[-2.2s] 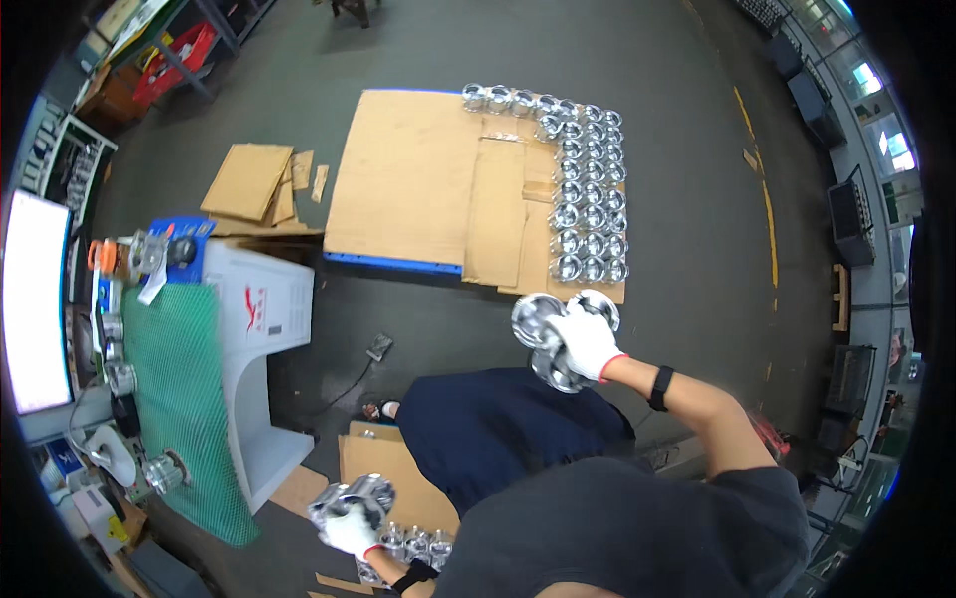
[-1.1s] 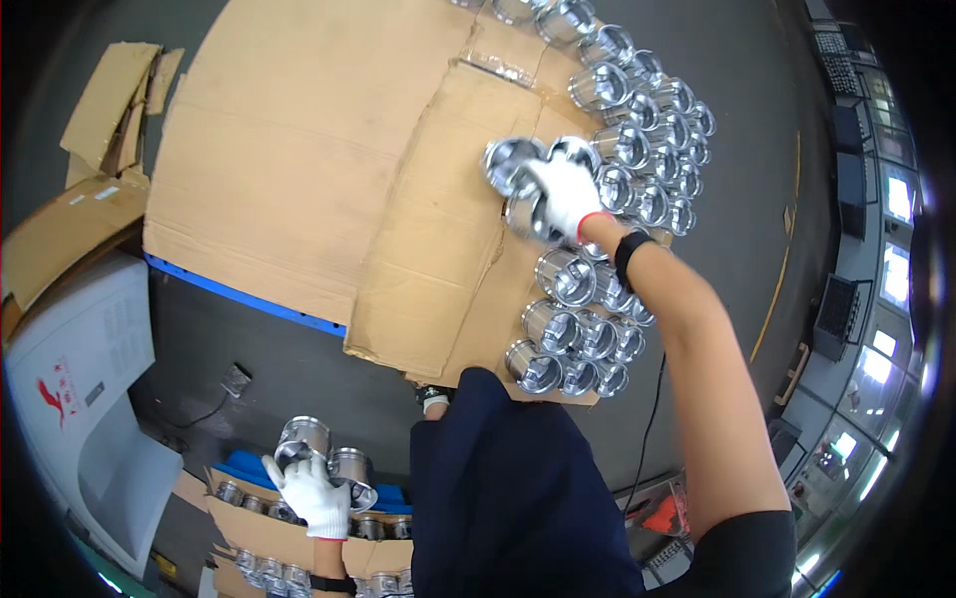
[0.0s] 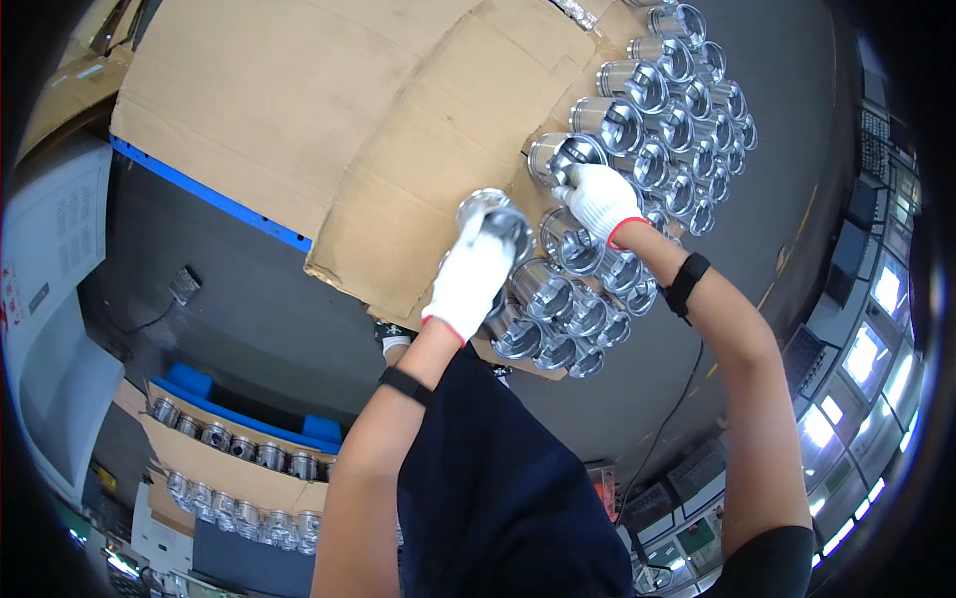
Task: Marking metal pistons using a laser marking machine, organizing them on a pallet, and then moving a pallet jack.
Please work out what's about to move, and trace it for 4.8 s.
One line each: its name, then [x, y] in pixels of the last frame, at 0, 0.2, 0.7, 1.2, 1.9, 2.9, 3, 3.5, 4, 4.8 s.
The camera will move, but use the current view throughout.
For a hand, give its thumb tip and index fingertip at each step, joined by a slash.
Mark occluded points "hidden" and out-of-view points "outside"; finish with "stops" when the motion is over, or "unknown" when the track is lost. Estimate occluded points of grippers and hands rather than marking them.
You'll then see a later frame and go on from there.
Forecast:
bunch of metal pistons: [490, 232] [514, 222] [507, 249] [504, 316] hidden hidden hidden hidden hidden hidden
bunch of three metal pistons: hidden hidden hidden hidden [307, 557] [306, 534] [305, 532] [298, 521] [244, 488] [511, 519]
bunch of three metal pistons: hidden hidden hidden hidden [341, 533] [341, 533] [341, 533] [341, 533] [344, 513] [325, 595]
left hand: [494, 260]/[505, 235] [519, 242]/[523, 230] [525, 326]/[531, 288] [422, 554]/[425, 547] [480, 546]/[485, 531] [545, 457]/[556, 429] [544, 464]/[553, 436] [388, 538]/[392, 533] [337, 511]/[340, 513] [321, 593]/[311, 591]
right hand: [555, 192]/[569, 188] [562, 191]/[573, 187] [604, 347]/[605, 321] [686, 419]/[684, 399] [324, 563]/[304, 539] [305, 512]/[301, 515] [305, 510]/[301, 513] [290, 501]/[294, 505] [257, 474]/[242, 465] [516, 501]/[505, 473]

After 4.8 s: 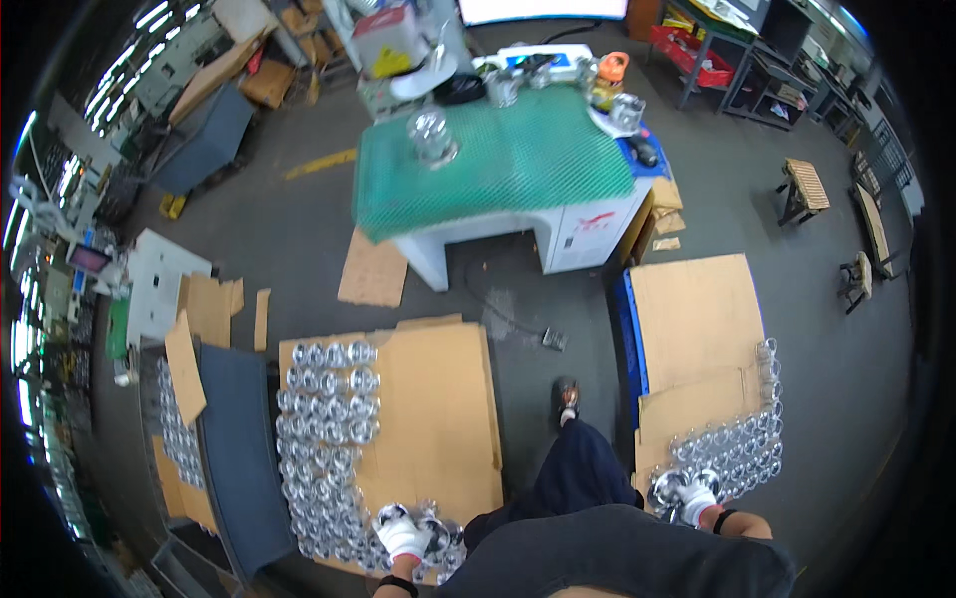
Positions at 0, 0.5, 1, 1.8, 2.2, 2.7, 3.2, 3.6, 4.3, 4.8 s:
bunch of three metal pistons: [681, 492] [687, 331] [571, 135] [552, 103] stops
bunch of three metal pistons: [411, 528] [465, 309] [500, 149] [494, 106] stops
bunch of three metal pistons: hidden hidden hidden hidden [415, 521] [415, 521] [415, 521] [414, 515] [422, 505] [440, 504]
left hand: [421, 522]/[399, 514] [473, 303]/[454, 300] [508, 144]/[497, 142] [489, 249]/[465, 243] [590, 530]/[582, 544] [557, 561]/[546, 565] [511, 568]/[501, 578] [484, 555]/[476, 564] [493, 556]/[476, 566] [482, 537]/[465, 552]
right hand: [674, 498]/[676, 486] [690, 340]/[679, 320] [570, 141]/[563, 140] [590, 219]/[574, 216] [585, 323]/[572, 329] [545, 484]/[536, 487] [425, 527]/[403, 534] [408, 535]/[389, 542] [422, 508]/[416, 527] [440, 511]/[434, 516]

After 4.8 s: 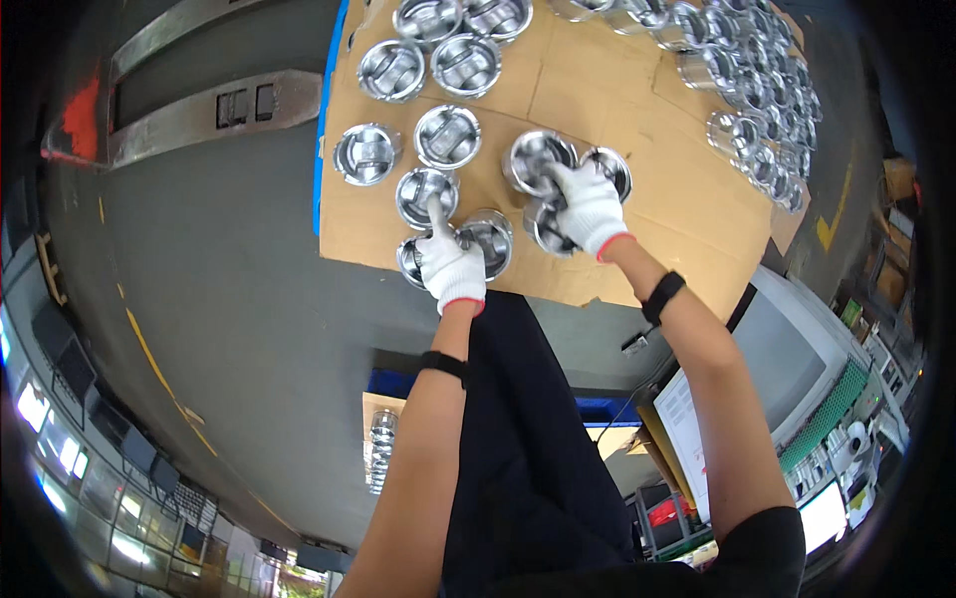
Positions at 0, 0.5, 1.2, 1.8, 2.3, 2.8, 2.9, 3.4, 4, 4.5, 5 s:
bunch of three metal pistons: [565, 187] [626, 462] [562, 532] [720, 525] [748, 511] [761, 511] stops
bunch of three metal pistons: [447, 235] [409, 250] [580, 423] [788, 475] [789, 466] [795, 481] stops
shiny metal piston: [839, 437] [839, 437] [839, 437] [839, 437] [839, 437] [839, 437] [839, 437] [839, 437] [839, 437] [839, 437] [859, 419]
shiny metal piston: hidden hidden hidden [717, 519] [736, 514] [731, 517] [714, 520] [748, 507] [865, 481] [790, 478] [832, 452]
shiny metal piston: hidden hidden hidden [771, 477] [780, 464] [791, 482] stops
left hand: [466, 245]/[429, 197] [359, 224]/[359, 203] [595, 426]/[610, 371] [781, 476]/[787, 472] [786, 466]/[783, 468] [798, 486]/[807, 487] [796, 483]/[808, 478] [796, 464]/[788, 445] unknown
right hand: [568, 202]/[553, 176] [604, 457]/[614, 437] [557, 533]/[564, 524] [712, 527]/[720, 521] [744, 507]/[751, 499] [724, 521]/[738, 518] [708, 525]/[720, 522] [747, 506]/[761, 499] [836, 506]/[845, 486] [795, 480]/[793, 469] [838, 451]/[832, 446]

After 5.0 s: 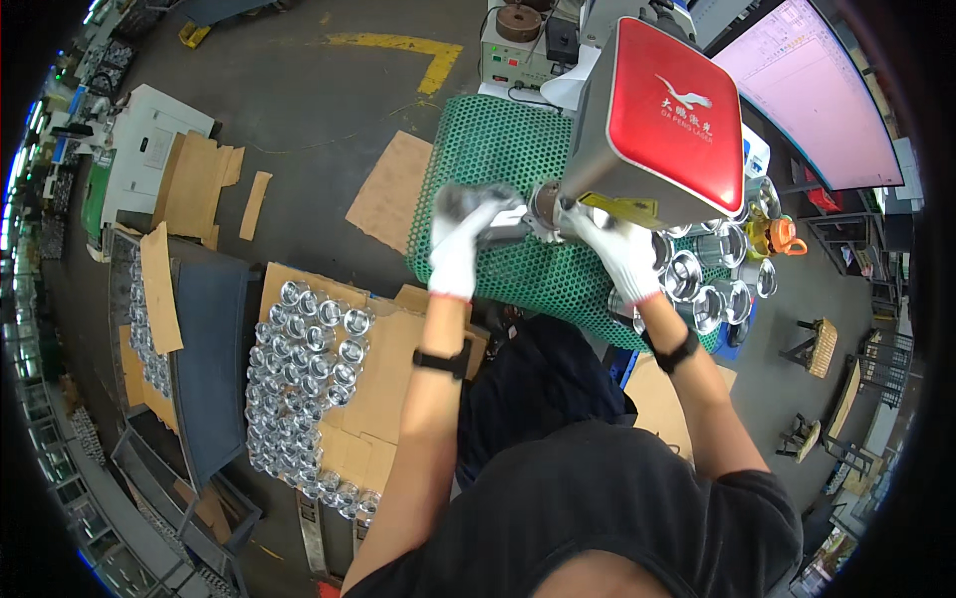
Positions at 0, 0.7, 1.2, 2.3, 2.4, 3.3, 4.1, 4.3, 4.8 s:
shiny metal piston: [485, 214] [390, 468] [443, 355] [466, 396] [467, 365] [497, 147] stops
shiny metal piston: [586, 218] [553, 212] [560, 210] stops
shiny metal piston: [630, 306] [630, 306] [630, 306] [630, 306] [630, 306] [630, 306] [434, 400] [403, 391] [586, 367]
left hand: [494, 207]/[476, 193] [372, 452]/[386, 443] [458, 367]/[411, 315] [480, 422]/[420, 360] [463, 407]/[409, 364] [454, 333]/[444, 307] [382, 366]/[413, 349] [322, 407]/[356, 364] [566, 263]/[541, 232]
right hand: [573, 220]/[587, 199] [532, 197]/[546, 162] [537, 345]/[543, 321] [482, 379]/[471, 370] [471, 361]/[472, 352] [549, 352]/[562, 354] [455, 443]/[435, 403] [461, 420]/[443, 351] [609, 342]/[585, 344]

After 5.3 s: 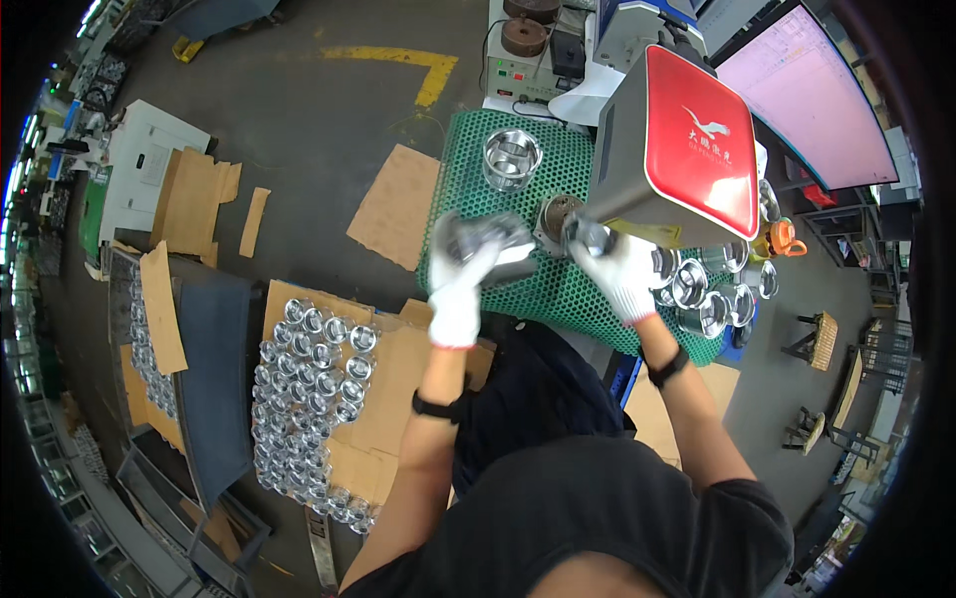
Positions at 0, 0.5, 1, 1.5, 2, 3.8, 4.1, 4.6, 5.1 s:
shiny metal piston: [490, 248] [395, 462] [449, 380] [521, 387] [476, 209] stops
shiny metal piston: [593, 235] [559, 223] [571, 219] [571, 219] [571, 219] [571, 219] [571, 219] [543, 205] [390, 426]
shiny metal piston: [662, 266] [662, 266] [662, 266] [662, 266] [662, 266] [461, 394] [610, 354] [613, 246] [565, 224]
left hand: [498, 247]/[461, 214] [371, 451]/[384, 441] [412, 368]/[430, 354] [485, 359]/[522, 359] [397, 379]/[421, 365] [413, 371]/[426, 345] [586, 296]/[568, 263] [566, 215]/[517, 161] [375, 418]/[381, 407]
right hand: [577, 246]/[599, 225] [544, 226]/[558, 178] [556, 284]/[569, 249] [530, 383]/[522, 379] [482, 225]/[486, 225] [525, 412]/[492, 329] [633, 335]/[613, 334] [598, 252]/[612, 224] [554, 222]/[563, 173]

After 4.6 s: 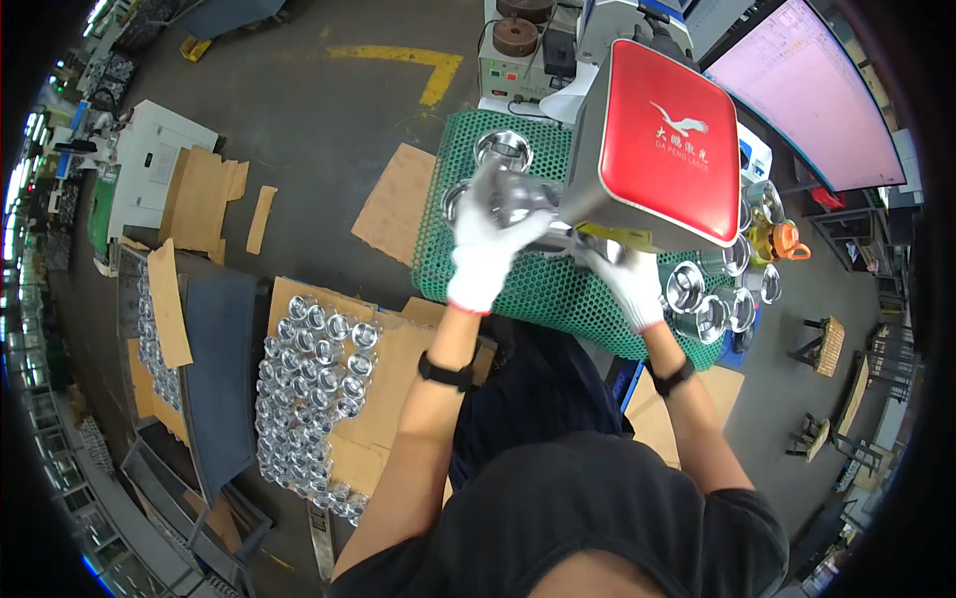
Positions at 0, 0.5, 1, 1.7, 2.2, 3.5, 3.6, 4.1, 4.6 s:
shiny metal piston: [523, 206] [382, 424] [430, 394] [514, 372] [491, 261] [504, 269] stops
shiny metal piston: [600, 247] [551, 224] [564, 228] [564, 228] [564, 228] [564, 228] [564, 228] [564, 228] [536, 184]
shiny metal piston: [683, 287] [683, 287] [683, 287] [683, 287] [683, 287] [395, 461] [406, 421] [602, 348] [612, 268]
left hand: [547, 217]/[499, 163] [367, 416]/[374, 405] [399, 382]/[415, 371] [464, 358]/[504, 360] [409, 369]/[437, 359] [407, 387]/[413, 360] [373, 401]/[385, 365] [582, 314]/[567, 301] [571, 208]/[534, 156]
right hand: [586, 252]/[601, 224] [541, 223]/[550, 173] [538, 264]/[557, 233] [526, 366]/[522, 373] [497, 260]/[495, 278] [448, 447]/[426, 427] [461, 417]/[438, 391] [628, 337]/[605, 316] [614, 263]/[627, 236]

